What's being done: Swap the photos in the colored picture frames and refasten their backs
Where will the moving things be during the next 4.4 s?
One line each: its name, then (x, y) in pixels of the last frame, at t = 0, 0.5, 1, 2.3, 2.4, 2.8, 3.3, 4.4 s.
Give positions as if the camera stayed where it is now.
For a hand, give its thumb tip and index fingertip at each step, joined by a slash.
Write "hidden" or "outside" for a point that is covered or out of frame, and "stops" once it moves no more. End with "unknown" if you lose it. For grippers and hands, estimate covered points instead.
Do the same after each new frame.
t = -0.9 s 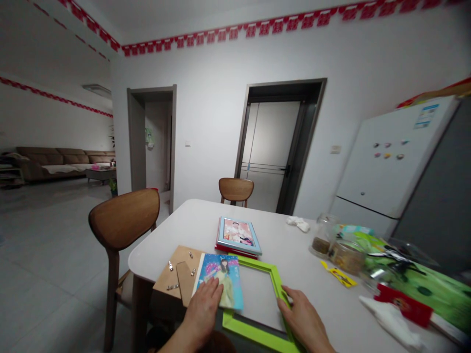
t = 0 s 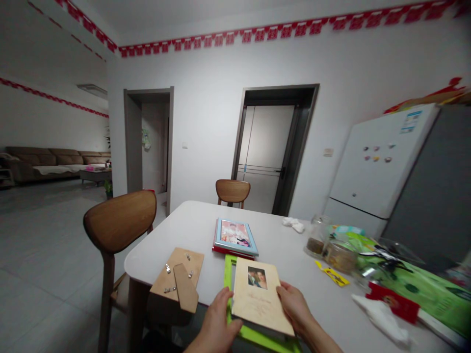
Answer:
green picture frame: (254, 302) (252, 299) (252, 299) (252, 299) (252, 299) (247, 295) (243, 290) (243, 293)
photo of a woman with cream printed reverse: (261, 294) (253, 294) (252, 295) (258, 279) hidden hidden hidden hidden
brown backing board with stand: (179, 276) (179, 276) (179, 276) (234, 284) (248, 289) (247, 293) stops
left hand: (234, 324)/(231, 292) (235, 346)/(237, 308) (234, 346)/(241, 316) (219, 310)/(226, 290) (233, 318)/(239, 296) (246, 337)/(240, 305) (235, 334)/(237, 307) (233, 336)/(234, 307)
right hand: (273, 288)/(263, 280) (270, 285)/(260, 282) (268, 285)/(266, 290) (252, 305)/(249, 292) (267, 312)/(264, 300) (263, 316)/(258, 303) (248, 336)/(240, 320) (264, 288)/(260, 290)

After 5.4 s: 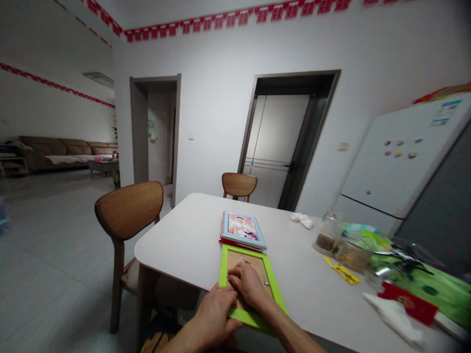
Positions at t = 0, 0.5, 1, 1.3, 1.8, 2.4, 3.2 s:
brown backing board with stand: (249, 279) (247, 289) (244, 287) (244, 289) (247, 289) (242, 287) (247, 274)
left hand: (240, 326)/(239, 308) (237, 332)/(240, 307) (235, 337)/(238, 305) (236, 339)/(238, 303) (253, 344)/(254, 312) (254, 351)/(251, 310) (255, 309)/(264, 289)
right hand: (235, 273)/(232, 278) (248, 258)/(245, 260) unknown

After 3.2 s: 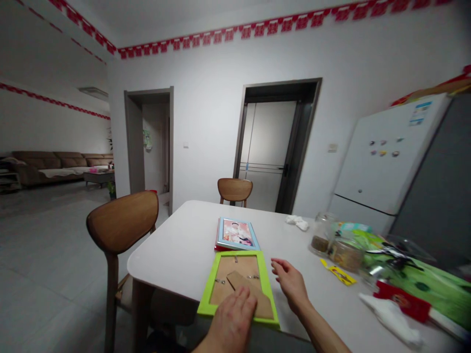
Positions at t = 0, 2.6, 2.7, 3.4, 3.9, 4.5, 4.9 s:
green picture frame: (239, 284) (308, 293) stops
light blue picture frame: (237, 233) (242, 291) (241, 293) (240, 302) (240, 304) (238, 303) (237, 302)
brown backing board with stand: hidden (242, 291) (241, 293) (240, 301) (240, 303) (238, 302) (236, 300)
left hand: (248, 320)/(257, 297) (250, 335)/(261, 315) (254, 341)/(261, 326) (221, 303)/(221, 277) (215, 296)/(213, 272) stops

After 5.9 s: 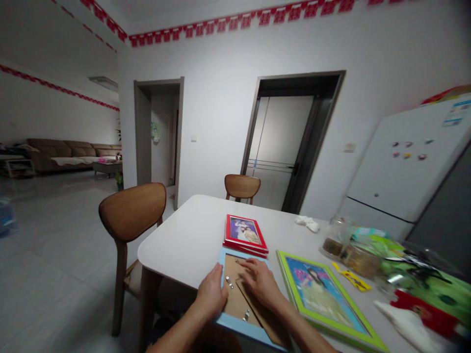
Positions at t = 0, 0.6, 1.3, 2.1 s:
brown backing board with stand: (246, 295) (246, 291) (246, 275) hidden
right hand: (245, 275)/(240, 267) (249, 303)/(243, 296) (255, 287)/(250, 274) (274, 290)/(275, 273)

